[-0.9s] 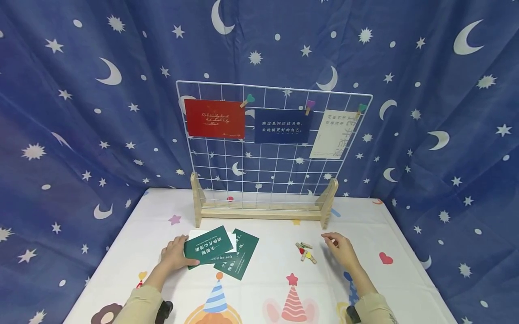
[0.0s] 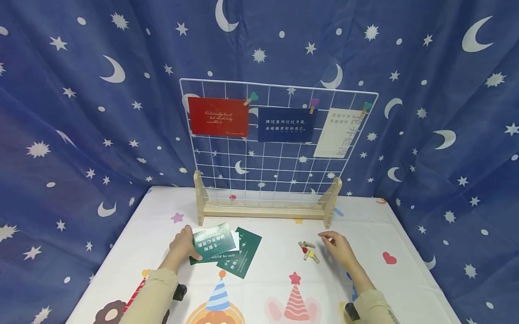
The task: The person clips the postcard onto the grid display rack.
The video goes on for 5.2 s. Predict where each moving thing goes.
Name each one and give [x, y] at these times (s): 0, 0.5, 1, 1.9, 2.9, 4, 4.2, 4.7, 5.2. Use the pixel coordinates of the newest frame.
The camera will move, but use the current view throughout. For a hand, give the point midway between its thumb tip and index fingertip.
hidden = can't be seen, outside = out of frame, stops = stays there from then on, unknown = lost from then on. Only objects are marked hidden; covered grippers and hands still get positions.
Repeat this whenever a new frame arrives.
green postcard with two lines of white Chinese text: [212, 241] [212, 240] [212, 239] [209, 225] [209, 226] [215, 223] [209, 231] [212, 229] [216, 219]
wooden clip with dark green heart: [307, 244] [307, 244] [307, 244] [307, 244] [307, 244] [307, 244] [308, 242] [311, 234] [313, 234]
left hand: [195, 247] [196, 245] [194, 238] [195, 231] [193, 228] [202, 214] [197, 210] [203, 212] [204, 210]
right hand: [320, 237] [317, 234] [314, 237] [312, 240] [309, 242] [309, 245] [308, 243] [310, 232] [309, 233]

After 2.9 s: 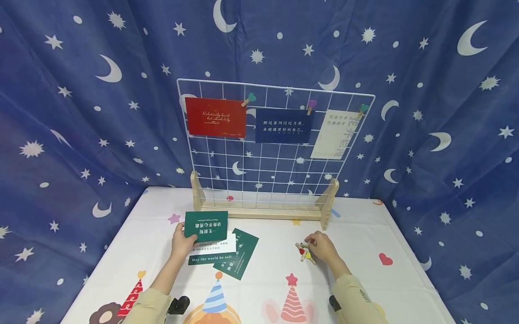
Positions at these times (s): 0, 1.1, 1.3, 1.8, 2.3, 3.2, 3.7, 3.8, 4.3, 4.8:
green postcard with two lines of white Chinese text: [206, 227] [212, 224] [206, 232] [209, 230] [212, 220] [214, 212] [216, 205] [216, 202] [218, 191] [218, 181]
wooden clip with dark green heart: [304, 245] [304, 245] [305, 244] [308, 236] [310, 235] [311, 233] [305, 228] [302, 226] [289, 218] [279, 210]
left hand: [190, 229] [198, 215] [193, 211] [200, 213] [201, 211] [206, 213] [206, 202] [206, 199] [209, 185] [211, 173]
right hand: [306, 244] [306, 246] [305, 245] [308, 233] [307, 235] [307, 234] [300, 228] [298, 227] [287, 221] [276, 211]

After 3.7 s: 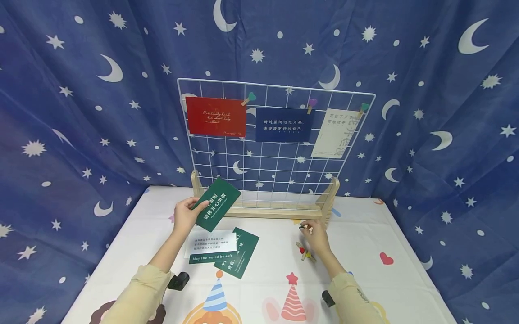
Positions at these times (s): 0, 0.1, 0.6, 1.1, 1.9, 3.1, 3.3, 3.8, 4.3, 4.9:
green postcard with two lines of white Chinese text: [217, 204] [217, 201] [218, 190] [219, 180] [222, 165] [221, 158] stops
wooden clip with dark green heart: [305, 227] [303, 225] [290, 218] [279, 210] [259, 168] [251, 149] [249, 148] stops
left hand: [206, 201] [206, 198] [210, 184] [212, 172] [218, 158] [217, 150] [216, 149] stops
right hand: [300, 227] [299, 227] [287, 220] [276, 211] [262, 169] [255, 148] [253, 147] [248, 146] [249, 145] [253, 153]

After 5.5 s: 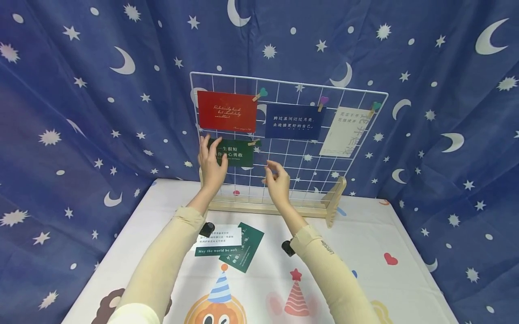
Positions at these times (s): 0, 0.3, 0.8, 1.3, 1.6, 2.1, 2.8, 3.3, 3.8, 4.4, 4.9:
left hand: [222, 146] [222, 150] [223, 158] [227, 173] [229, 185] [223, 199] [212, 224] [205, 228] [202, 225] [211, 232] [209, 244]
right hand: [266, 165] [267, 174] [269, 182] [271, 190] [273, 195] [281, 207] [298, 226] [317, 238] [327, 248] [328, 250] [322, 248]

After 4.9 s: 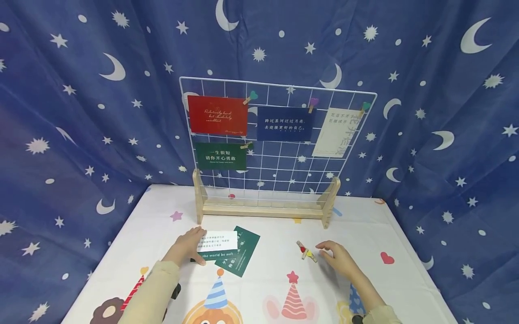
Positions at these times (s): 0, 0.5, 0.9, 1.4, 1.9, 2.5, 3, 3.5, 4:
white postcard with large dark Chinese text: hidden hidden [213, 245] [201, 257] [188, 239] [179, 227] [174, 234] [184, 245] [184, 243]
white postcard with green stripe: [214, 245] [214, 245] [212, 241] [214, 237] [213, 228] [220, 228] [222, 233] stops
left hand: [204, 248] [204, 248] [201, 245] [192, 233] [181, 222] [169, 215] [172, 231] [180, 266] [191, 257]

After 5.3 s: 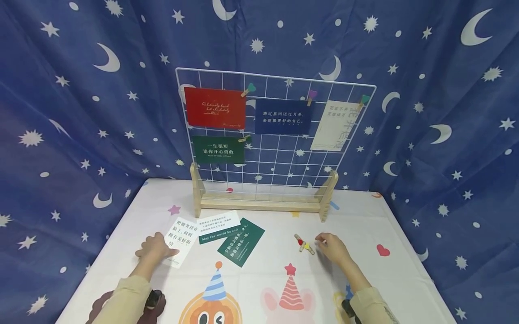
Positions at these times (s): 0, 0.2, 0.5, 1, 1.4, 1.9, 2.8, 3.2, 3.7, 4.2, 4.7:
white postcard with large dark Chinese text: [178, 241] [178, 242] [173, 241] [179, 234] [189, 227] [201, 221] [215, 210] [219, 207] [228, 199] [237, 194] [246, 187]
wooden clip with yellow heart: [309, 248] [309, 248] [309, 248] [308, 247] [308, 246] [308, 246] [311, 245] [314, 239] stops
left hand: [167, 247] [167, 247] [159, 243] [170, 237] [179, 233] [192, 227] [205, 215] [210, 212] [219, 205] [228, 199] [238, 193]

